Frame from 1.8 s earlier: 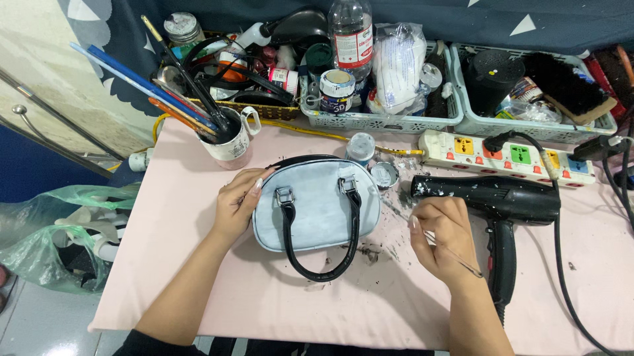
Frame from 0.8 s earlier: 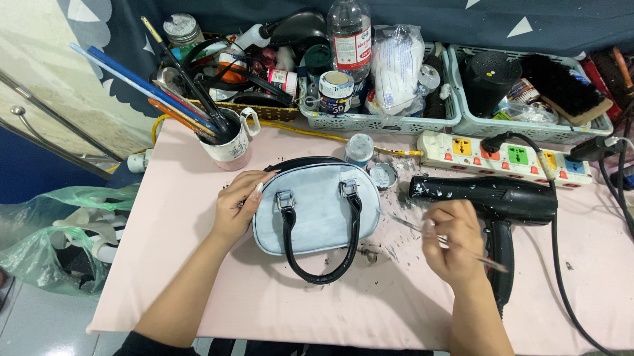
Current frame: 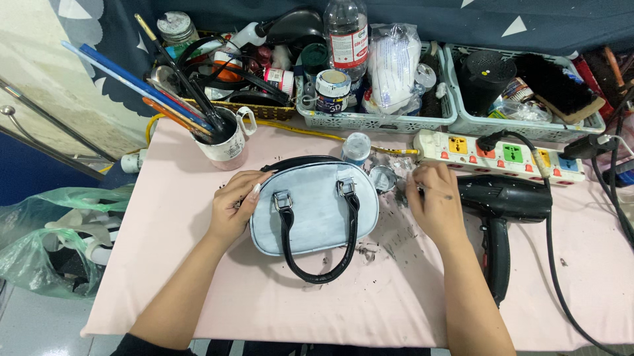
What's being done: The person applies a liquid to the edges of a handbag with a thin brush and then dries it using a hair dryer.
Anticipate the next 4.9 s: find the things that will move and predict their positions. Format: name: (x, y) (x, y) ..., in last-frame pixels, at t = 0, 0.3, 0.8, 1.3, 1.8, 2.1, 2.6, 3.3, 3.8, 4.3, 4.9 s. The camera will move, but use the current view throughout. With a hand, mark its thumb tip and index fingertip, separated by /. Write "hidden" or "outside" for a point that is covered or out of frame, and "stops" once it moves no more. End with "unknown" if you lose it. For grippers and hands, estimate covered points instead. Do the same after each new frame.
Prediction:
thin paintbrush: (420, 189) (417, 189) (436, 190) (446, 194) (434, 197) (414, 199) (435, 197) (429, 213) (409, 217) (426, 215) (410, 214)
right hand: (410, 182)/(417, 180) (405, 186)/(413, 186) (423, 179)/(428, 182) (460, 190)/(459, 193) (422, 194)/(429, 190) (409, 199)/(415, 196) (422, 193)/(429, 191) (415, 201)/(423, 204) (397, 205)/(406, 206) (409, 196)/(418, 201) (400, 201)/(409, 205)

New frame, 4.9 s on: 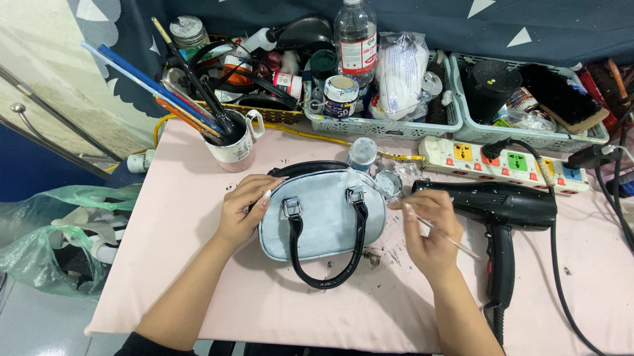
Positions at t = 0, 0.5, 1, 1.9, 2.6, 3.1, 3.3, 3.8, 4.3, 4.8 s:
thin paintbrush: (418, 219) (445, 219) (450, 201) (434, 232) (451, 239) (397, 242) (398, 245) (391, 243) (383, 237) (370, 242)
right hand: (409, 206)/(418, 210) (435, 200)/(443, 207) (435, 191)/(443, 194) (418, 213)/(428, 221) (440, 217)/(442, 233) (381, 219)/(385, 222) (381, 218)/(384, 221) (377, 221)/(380, 225) (373, 225)/(378, 230) (361, 232)/(368, 238)

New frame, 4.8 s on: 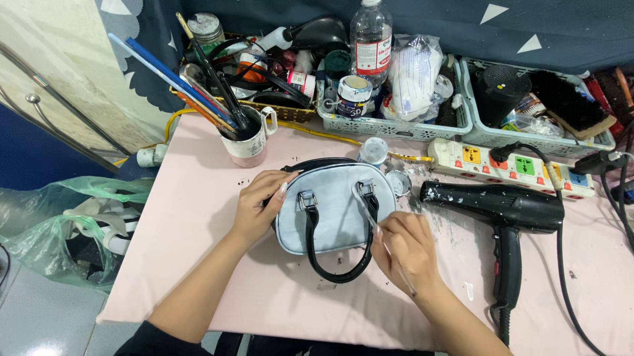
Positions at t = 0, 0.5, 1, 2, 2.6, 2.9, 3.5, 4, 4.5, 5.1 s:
thin paintbrush: (384, 240) (387, 237) (394, 243) (415, 230) (432, 228) (428, 229) (428, 225) (429, 229) (423, 231) (432, 232)
right hand: (375, 230)/(383, 236) (380, 224)/(387, 234) (385, 223)/(393, 233) (408, 217)/(416, 220) (418, 209)/(426, 216) (419, 210)/(429, 217) (419, 209)/(425, 216) (425, 212)/(432, 221) (415, 214)/(422, 223) (425, 214)/(428, 219)

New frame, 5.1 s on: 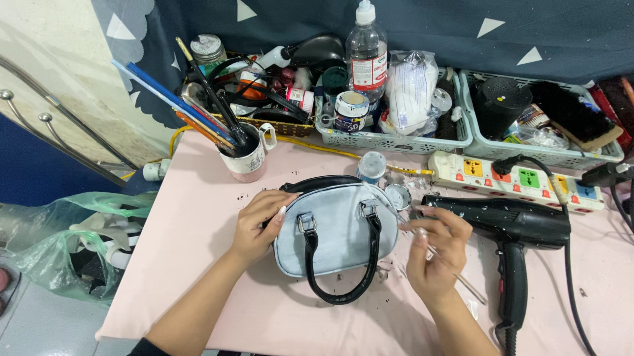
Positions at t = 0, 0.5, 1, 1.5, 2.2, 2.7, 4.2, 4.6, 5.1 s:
thin paintbrush: (427, 247) (406, 250) (407, 251) (396, 255) (406, 255) (427, 248) (438, 206) stops
right hand: (420, 229)/(423, 233) (399, 233)/(407, 240) (398, 233)/(407, 242) (390, 240)/(391, 250) (398, 241)/(399, 246) (420, 230)/(421, 238) (433, 202)/(439, 206) (434, 199)/(442, 206) (432, 200)/(437, 204)

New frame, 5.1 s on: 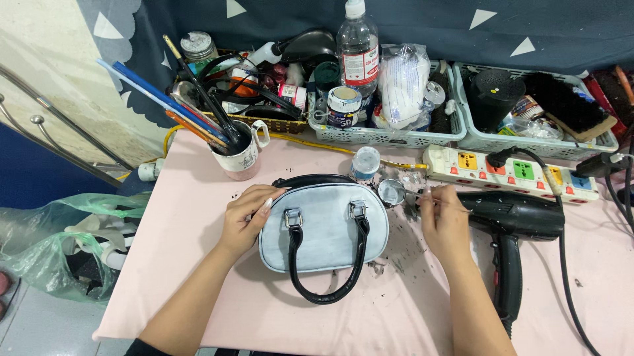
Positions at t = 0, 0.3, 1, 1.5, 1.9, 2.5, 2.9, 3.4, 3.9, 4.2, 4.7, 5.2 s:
thin paintbrush: (429, 200) (435, 202) (439, 217) (418, 220) (434, 220) (433, 220) (446, 228) (454, 236) (448, 242) (442, 243) (435, 247) (413, 242)
right hand: (424, 194)/(430, 198) (431, 196)/(437, 202) (431, 210)/(440, 212) (410, 216)/(418, 218) (423, 208)/(432, 215) (423, 210)/(430, 216) (435, 210)/(441, 219) (441, 218)/(447, 226) (429, 219)/(437, 228) (429, 224)/(440, 231) (422, 231)/(433, 236) (407, 229)/(404, 227)

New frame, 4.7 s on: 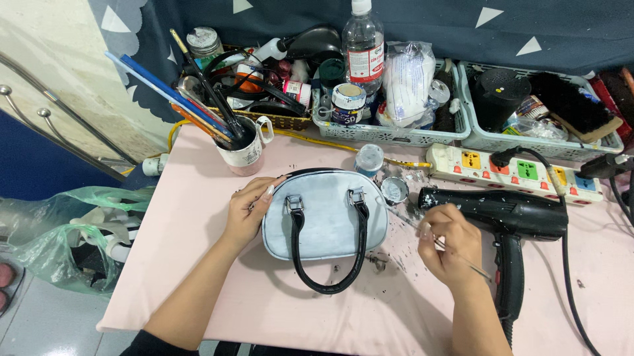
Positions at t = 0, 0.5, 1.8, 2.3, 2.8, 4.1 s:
thin paintbrush: (436, 242) (414, 237) (396, 242) (408, 233) (411, 226) (412, 203)
right hand: (424, 226)/(434, 231) (408, 224)/(406, 222) (387, 227)/(391, 229) (397, 215)/(403, 219) (398, 213)/(407, 219) (415, 196)/(417, 207)

